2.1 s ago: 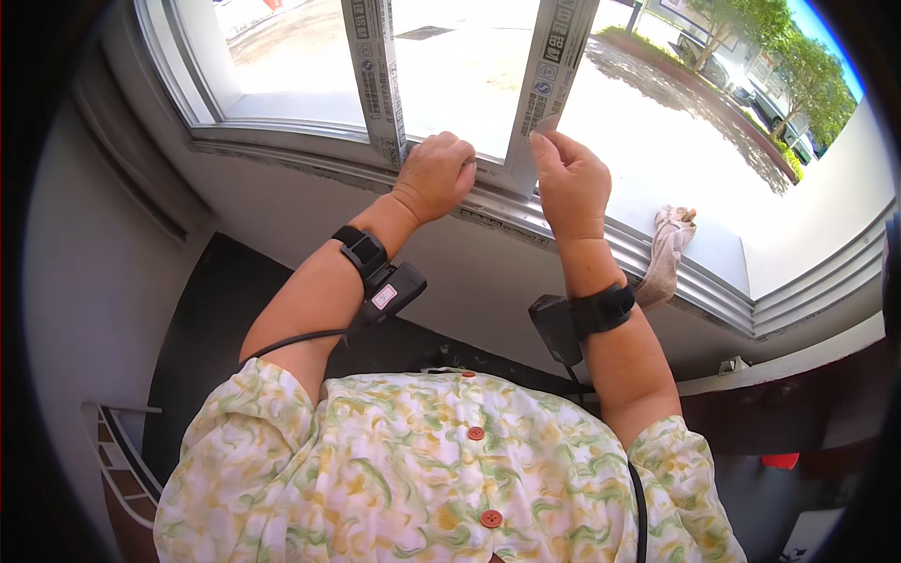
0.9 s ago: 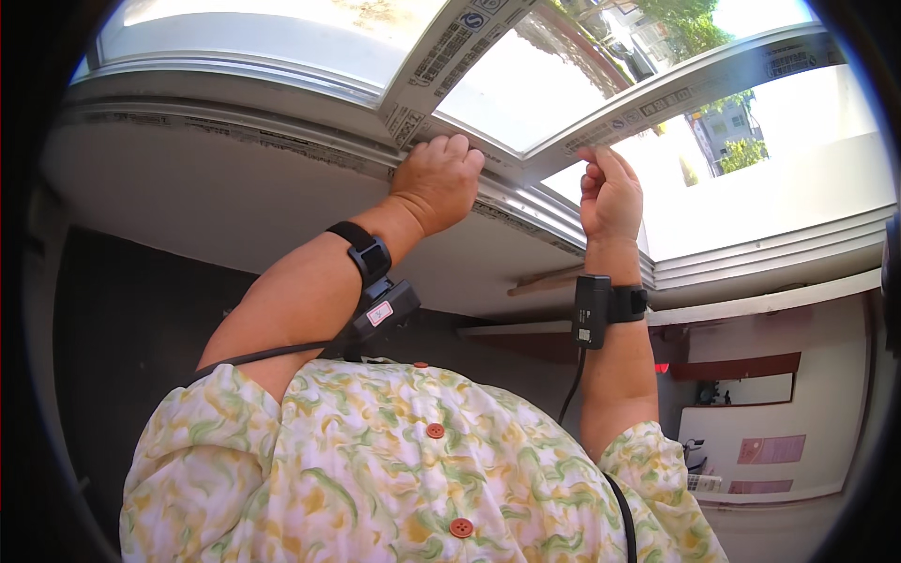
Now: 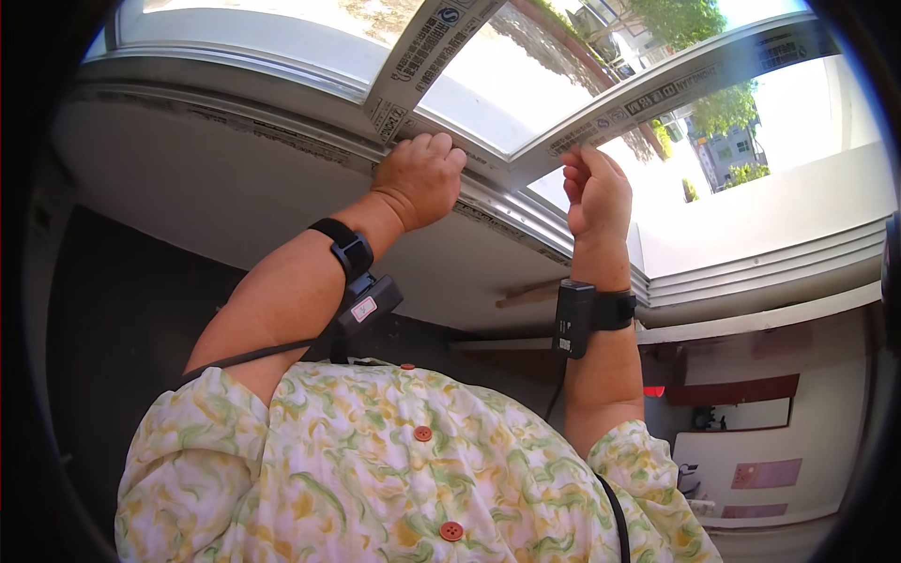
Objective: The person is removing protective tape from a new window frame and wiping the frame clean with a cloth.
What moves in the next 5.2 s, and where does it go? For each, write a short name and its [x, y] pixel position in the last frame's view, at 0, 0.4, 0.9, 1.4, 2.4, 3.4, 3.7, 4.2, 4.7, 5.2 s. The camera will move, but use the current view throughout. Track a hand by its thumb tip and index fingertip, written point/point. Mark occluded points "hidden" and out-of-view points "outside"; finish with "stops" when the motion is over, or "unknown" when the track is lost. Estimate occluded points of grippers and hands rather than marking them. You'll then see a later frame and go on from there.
small scrap of clear protective tape: [574, 149] [576, 149] [596, 140] [677, 140] [455, 246] [389, 262] [397, 247] [410, 239] [512, 208] [512, 208]
left hand: [451, 168]/[450, 163] [450, 169]/[450, 165] [448, 169]/[447, 166] [452, 167]/[448, 166] [458, 255]/[456, 245] [388, 268]/[376, 247] [385, 252]/[369, 243] [394, 255]/[379, 247] [479, 239]/[435, 216] [491, 113]/[515, 77]
right hand: [586, 143]/[575, 145] [587, 143]/[583, 142] [597, 142]/[593, 141] [680, 149]/[673, 144] [460, 277]/[453, 266] [568, 141]/[582, 121] [562, 131]/[577, 116] [555, 125]/[567, 111] [550, 129]/[564, 113] [549, 129]/[565, 117]

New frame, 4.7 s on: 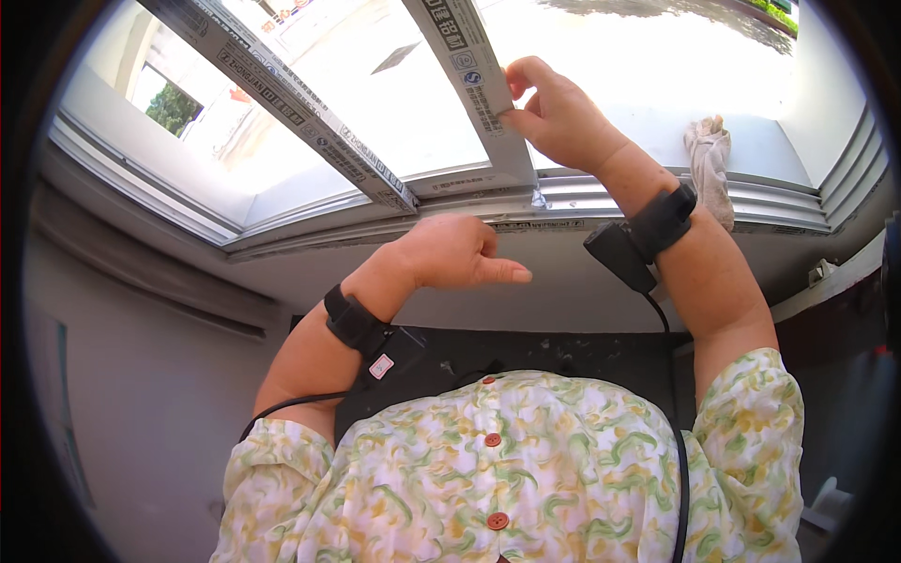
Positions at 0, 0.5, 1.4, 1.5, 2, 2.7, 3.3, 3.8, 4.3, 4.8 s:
small scrap of clear protective tape: [538, 201] [538, 201] [523, 296] [519, 353] hidden hidden hidden hidden hidden hidden
left hand: [513, 251]/[474, 247] [455, 139]/[423, 109] [461, 186]/[458, 162] [457, 183]/[456, 162] [489, 200]/[479, 198] [526, 202]/[532, 193] [501, 206]/[499, 190] stops
right hand: [507, 108]/[507, 82] [505, 109]/[510, 85] [532, 257]/[513, 245] [534, 248]/[522, 231] [560, 193]/[559, 188] [565, 189]/[561, 180] [583, 178]/[566, 182] [616, 157]/[619, 160] [599, 169]/[598, 171] [581, 176]/[557, 179]

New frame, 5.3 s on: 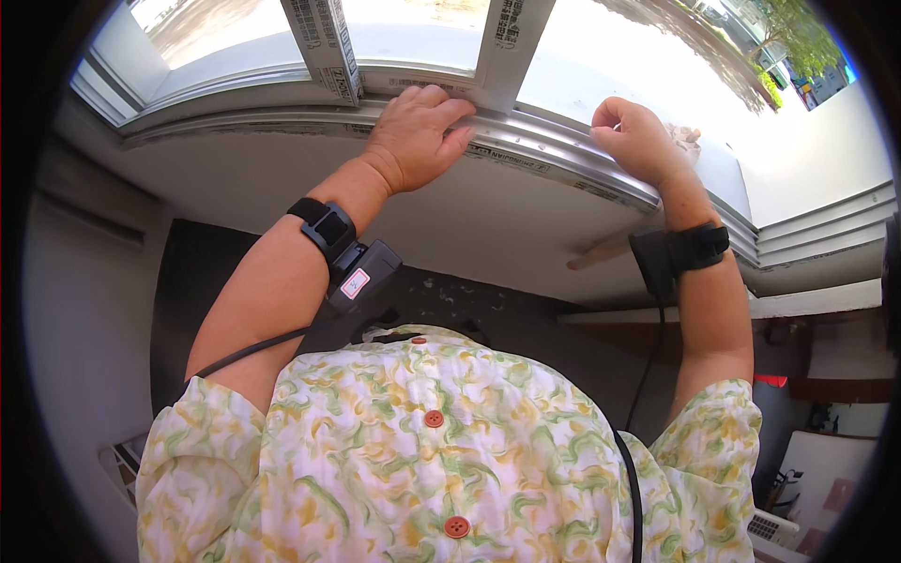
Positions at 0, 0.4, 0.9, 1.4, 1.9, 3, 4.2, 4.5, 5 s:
left hand: [466, 126]/[465, 105] [466, 125]/[465, 106] [467, 128]/[467, 105] [469, 129]/[469, 107] [468, 128]/[469, 107] [467, 127]/[467, 105] [470, 127]/[470, 105] [465, 122]/[467, 98] [448, 108]/[458, 91]
right hand: [597, 126]/[596, 133] [559, 140]/[561, 139] [555, 130]/[546, 125] [578, 123]/[566, 115] [561, 124]/[552, 124] [554, 127]/[547, 127] [522, 132]/[519, 127] [519, 155]/[514, 149] [504, 123]/[487, 120]

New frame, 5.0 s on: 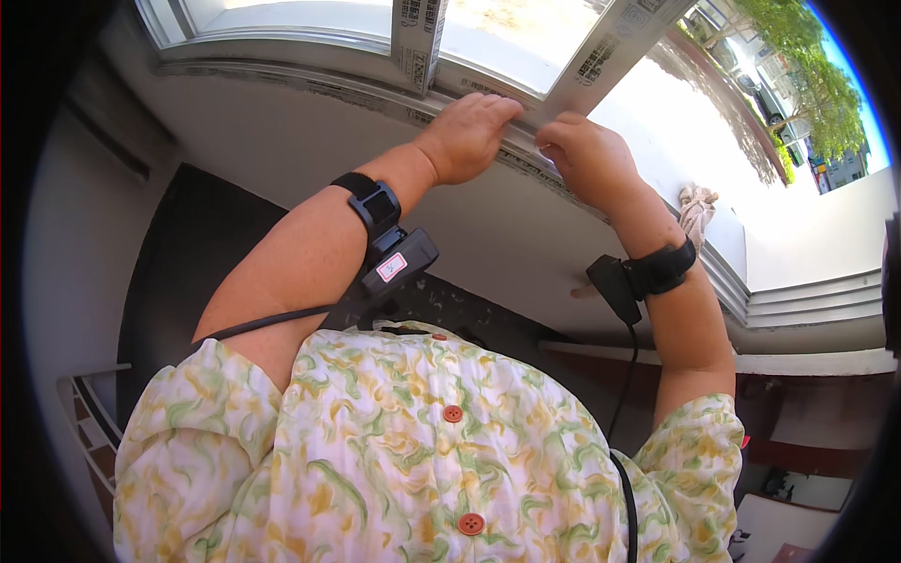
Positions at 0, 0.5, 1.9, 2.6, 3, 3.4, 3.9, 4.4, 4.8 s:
left hand: [508, 121]/[520, 108] [509, 122]/[523, 111] [525, 115]/[521, 113] [570, 90]/[542, 71] [566, 76]/[540, 68] [575, 96]/[546, 75] [443, 95]/[435, 95] [407, 85]/[395, 84] [412, 84]/[401, 82]
right hand: [554, 149]/[539, 142] [551, 148]/[541, 139] [582, 87]/[591, 106] [553, 105]/[563, 105] [551, 114]/[562, 103] [553, 117]/[568, 110] stops

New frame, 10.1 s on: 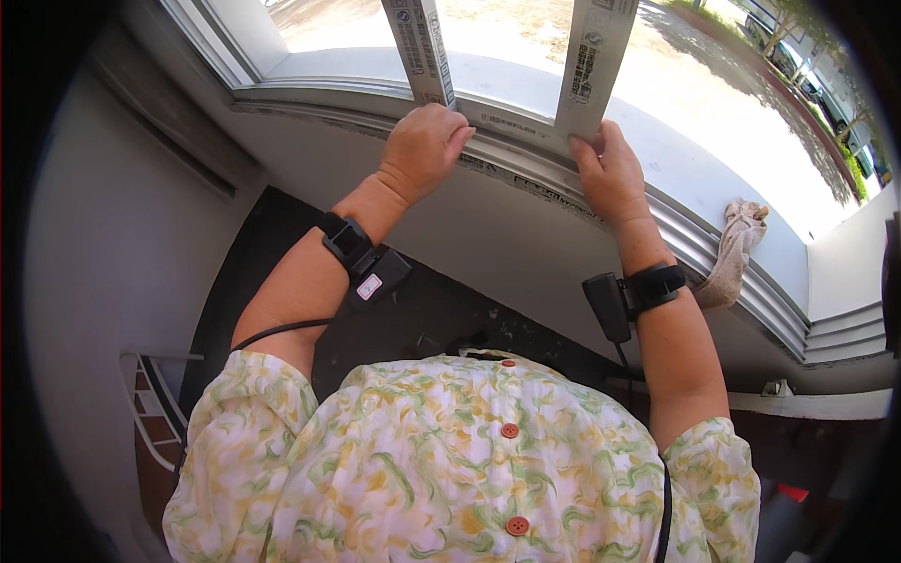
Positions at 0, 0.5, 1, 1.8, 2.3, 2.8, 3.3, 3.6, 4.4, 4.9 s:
left hand: [471, 129]/[463, 123] [542, 143]/[539, 139] [542, 143]/[542, 139] [543, 147]/[541, 138] [545, 147]/[546, 139] [547, 142]/[545, 130] [567, 99]/[557, 96] [560, 89]/[555, 95] [571, 92]/[554, 92] [576, 76]/[560, 79]
right hand: [574, 136]/[586, 132] [581, 112]/[584, 132] [593, 111]/[588, 125] [590, 112]/[586, 125] [587, 104]/[588, 120] [575, 130]/[583, 126] [571, 137]/[577, 124] [567, 139]/[576, 124] [563, 146]/[576, 126] [562, 148]/[577, 127]

